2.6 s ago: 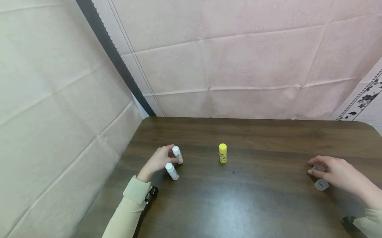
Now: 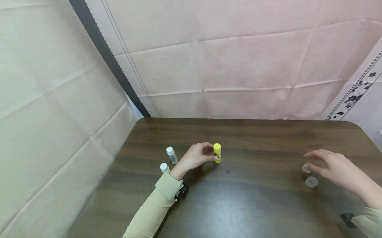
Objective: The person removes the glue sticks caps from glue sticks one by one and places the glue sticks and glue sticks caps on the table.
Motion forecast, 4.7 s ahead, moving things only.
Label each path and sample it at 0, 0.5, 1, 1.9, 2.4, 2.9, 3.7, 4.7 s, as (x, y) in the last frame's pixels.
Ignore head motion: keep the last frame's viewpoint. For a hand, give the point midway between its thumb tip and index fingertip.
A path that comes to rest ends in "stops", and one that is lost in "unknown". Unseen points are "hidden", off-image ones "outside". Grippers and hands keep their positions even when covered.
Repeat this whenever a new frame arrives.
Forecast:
yellow glue stick: (218, 155) (218, 156) (220, 161) (222, 154) (217, 137) (210, 129) (220, 140) (235, 165)
yellow glue stick cap: (217, 147) (218, 147) (220, 153) (224, 144) (222, 127) (215, 118) (227, 130) (244, 157)
left hand: (215, 153) (219, 158) (221, 165) (222, 158) (218, 142) (211, 133) (221, 146) (235, 170)
right hand: (302, 161) (299, 162) (296, 161) (293, 157) (292, 154) (292, 154) (285, 156) (244, 162)

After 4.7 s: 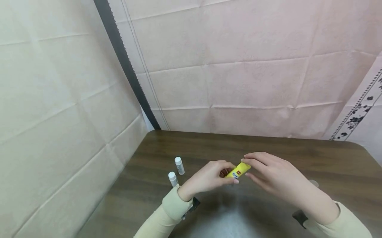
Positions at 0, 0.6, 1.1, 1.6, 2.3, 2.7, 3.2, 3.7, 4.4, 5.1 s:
yellow glue stick: (237, 173) (234, 176) (228, 176) (229, 178) stops
yellow glue stick cap: (245, 167) hidden hidden hidden hidden hidden hidden hidden (238, 174) (238, 175)
left hand: (237, 178) (234, 181) (232, 182) (232, 183) stops
right hand: (243, 167) (241, 166) (242, 167) (242, 168) (238, 163) (241, 172) (242, 175) (240, 169) (241, 174) (240, 177)

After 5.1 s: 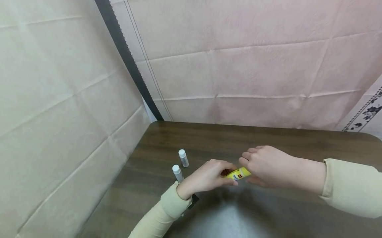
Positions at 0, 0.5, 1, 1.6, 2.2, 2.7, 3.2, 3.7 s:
yellow glue stick: (238, 175) (238, 175) (237, 175) (237, 175) (238, 176) (237, 177) (229, 176) hidden
yellow glue stick cap: (247, 171) (246, 171) (247, 171) (246, 172) (246, 174) (246, 175) (264, 160) hidden
right hand: (248, 174) (249, 171) (249, 172) (249, 173) (248, 173) (250, 174) (268, 162) unknown

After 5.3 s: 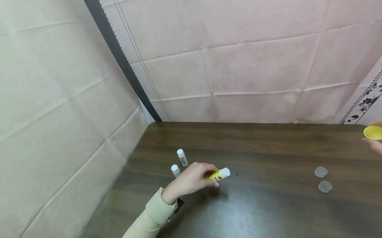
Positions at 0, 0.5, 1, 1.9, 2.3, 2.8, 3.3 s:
yellow glue stick: (218, 175) (218, 176) (217, 177) (216, 179) (213, 177) (207, 173) (204, 177)
yellow glue stick cap: hidden hidden (351, 195) (340, 206) stops
left hand: (218, 181) (217, 182) (216, 183) (215, 185) (214, 181) (208, 177) (205, 181)

